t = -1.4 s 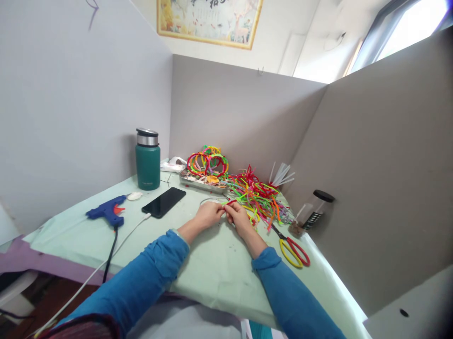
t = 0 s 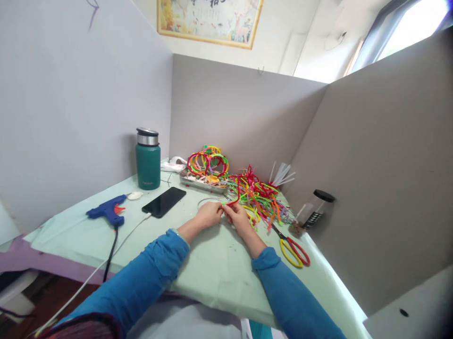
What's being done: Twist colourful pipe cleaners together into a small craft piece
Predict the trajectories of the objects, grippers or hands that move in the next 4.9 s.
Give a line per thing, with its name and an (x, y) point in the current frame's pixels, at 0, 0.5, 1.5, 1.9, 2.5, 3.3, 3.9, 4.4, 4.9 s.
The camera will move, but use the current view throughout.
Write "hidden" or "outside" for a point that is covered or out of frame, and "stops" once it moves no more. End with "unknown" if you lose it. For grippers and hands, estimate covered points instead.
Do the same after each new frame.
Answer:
red pipe cleaner: (236, 201) (237, 202) (237, 203) (237, 203) (235, 204) (237, 207) stops

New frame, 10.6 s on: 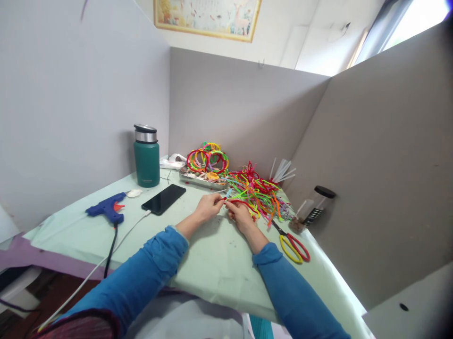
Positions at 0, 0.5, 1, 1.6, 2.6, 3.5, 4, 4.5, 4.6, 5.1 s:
red pipe cleaner: (237, 201) (236, 200) (235, 199) (231, 200) (229, 196) (229, 193) stops

